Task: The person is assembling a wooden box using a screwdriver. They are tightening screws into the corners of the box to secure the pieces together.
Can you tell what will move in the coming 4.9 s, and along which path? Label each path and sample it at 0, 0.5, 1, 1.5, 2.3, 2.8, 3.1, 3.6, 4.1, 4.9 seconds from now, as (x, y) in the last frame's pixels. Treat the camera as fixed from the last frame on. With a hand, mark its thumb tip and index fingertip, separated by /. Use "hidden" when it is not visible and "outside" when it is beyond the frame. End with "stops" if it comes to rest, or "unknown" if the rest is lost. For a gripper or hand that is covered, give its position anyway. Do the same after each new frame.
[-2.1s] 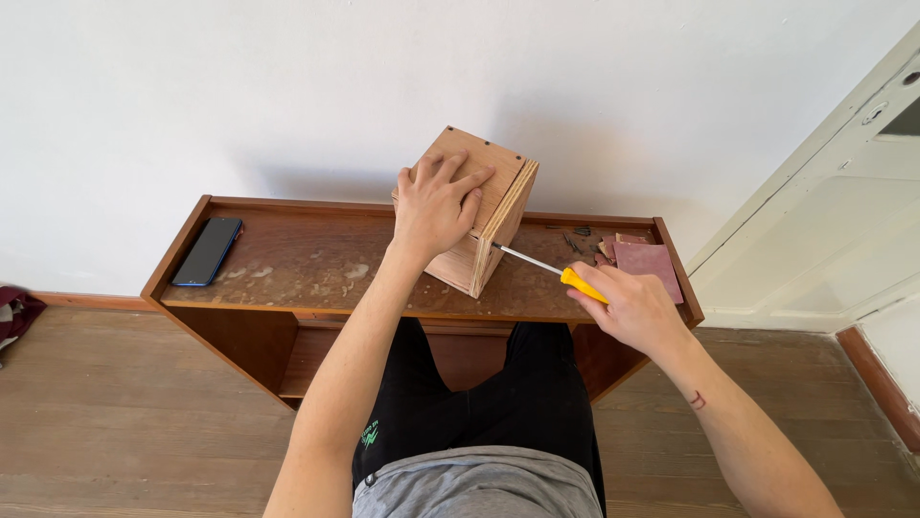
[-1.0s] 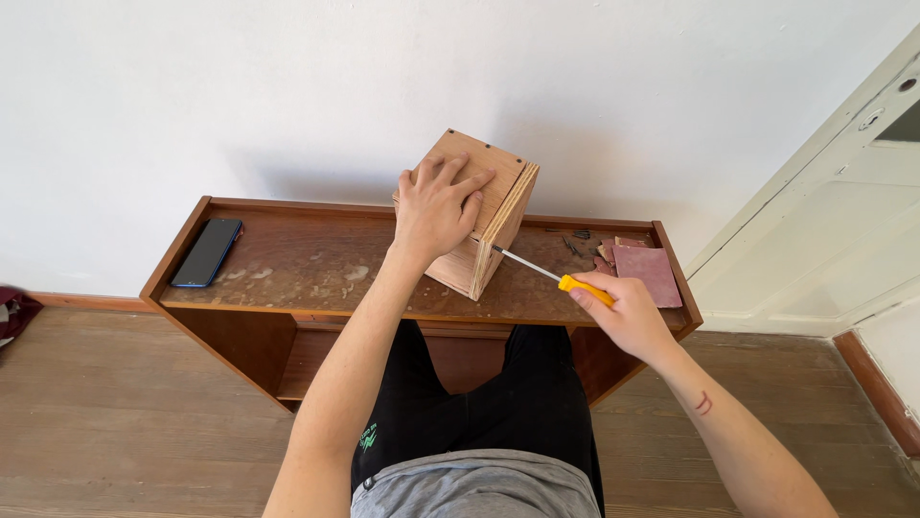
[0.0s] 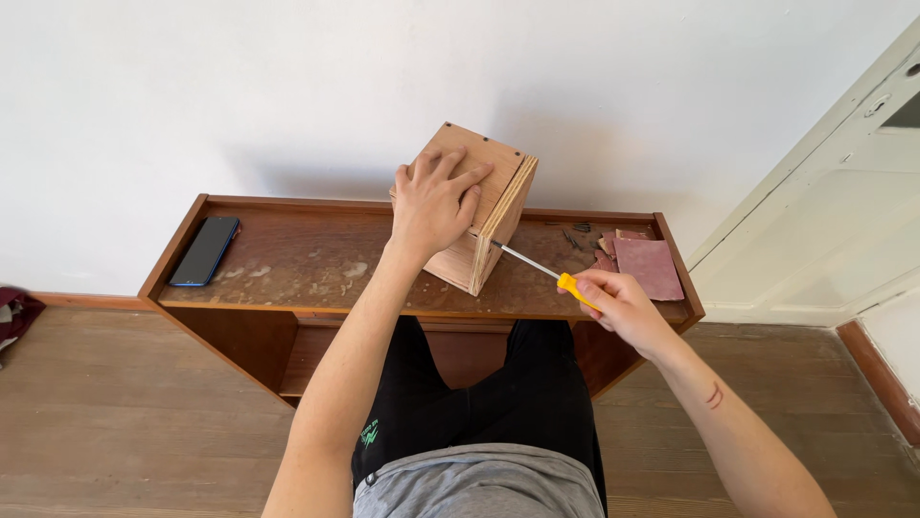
right hand: (582, 278)/(561, 287) (588, 275)/(569, 279) (576, 294)/(572, 268) (576, 292)/(572, 272) (573, 296)/(572, 274) (575, 294)/(573, 270) (583, 293)/(570, 277) (586, 281)/(567, 296) (581, 287)/(573, 278) (584, 285)/(566, 291)

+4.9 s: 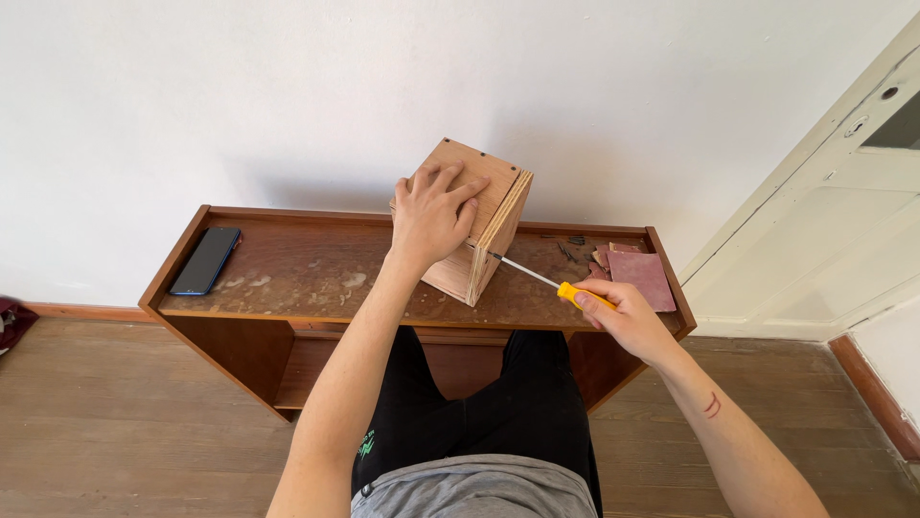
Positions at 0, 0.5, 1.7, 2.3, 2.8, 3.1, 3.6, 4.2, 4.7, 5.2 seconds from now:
right hand: (579, 294)/(562, 300) (577, 294)/(569, 285) (586, 287)/(564, 295) (590, 282)/(567, 289) (583, 289)/(578, 315) (576, 298)/(573, 284) (581, 288)/(562, 297) (585, 289)/(569, 304) (574, 301)/(570, 283) (577, 298)/(571, 284)

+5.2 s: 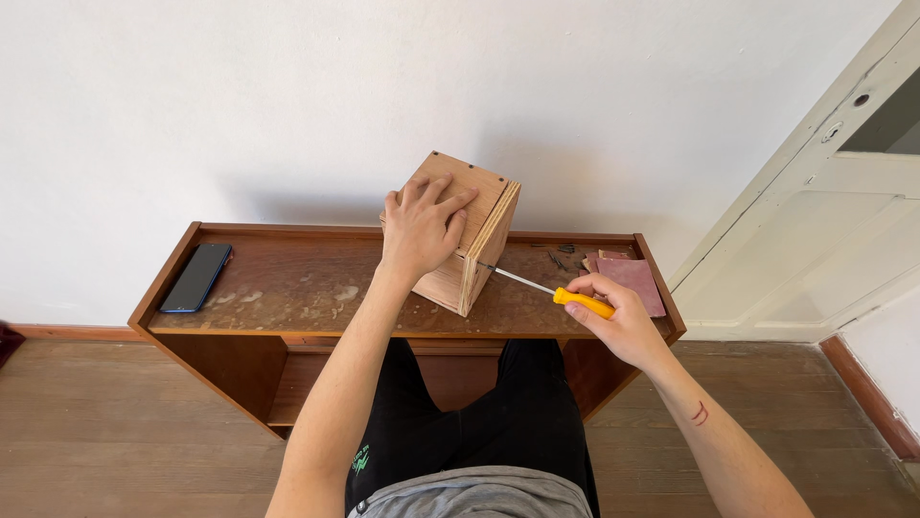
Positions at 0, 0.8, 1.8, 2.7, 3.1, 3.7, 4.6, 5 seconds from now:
right hand: (567, 305)/(561, 292) (579, 296)/(563, 310) (575, 305)/(562, 307) (563, 315)/(560, 286) (575, 297)/(557, 301) (566, 317)/(566, 293) (565, 314)/(566, 291) (547, 296)/(554, 287)

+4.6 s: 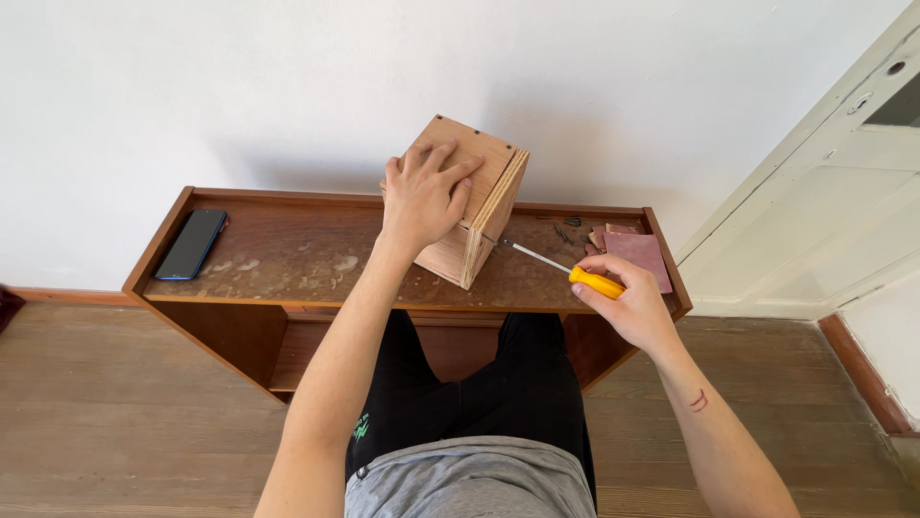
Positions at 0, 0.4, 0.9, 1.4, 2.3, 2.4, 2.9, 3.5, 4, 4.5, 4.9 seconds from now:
yellow-handled screwdriver: (571, 272) (551, 258) (553, 260) (556, 261) (556, 261) (556, 261) (550, 262) (551, 273) (547, 278) stops
right hand: (574, 288)/(575, 264) (553, 269)/(560, 260) (511, 235)/(513, 230) (492, 240)/(490, 253) (577, 231)/(580, 229) (578, 232)/(580, 229) (552, 282)/(564, 269) (560, 282)/(558, 271) (557, 273)/(544, 288) (547, 289)/(545, 275) (549, 294)/(542, 272)

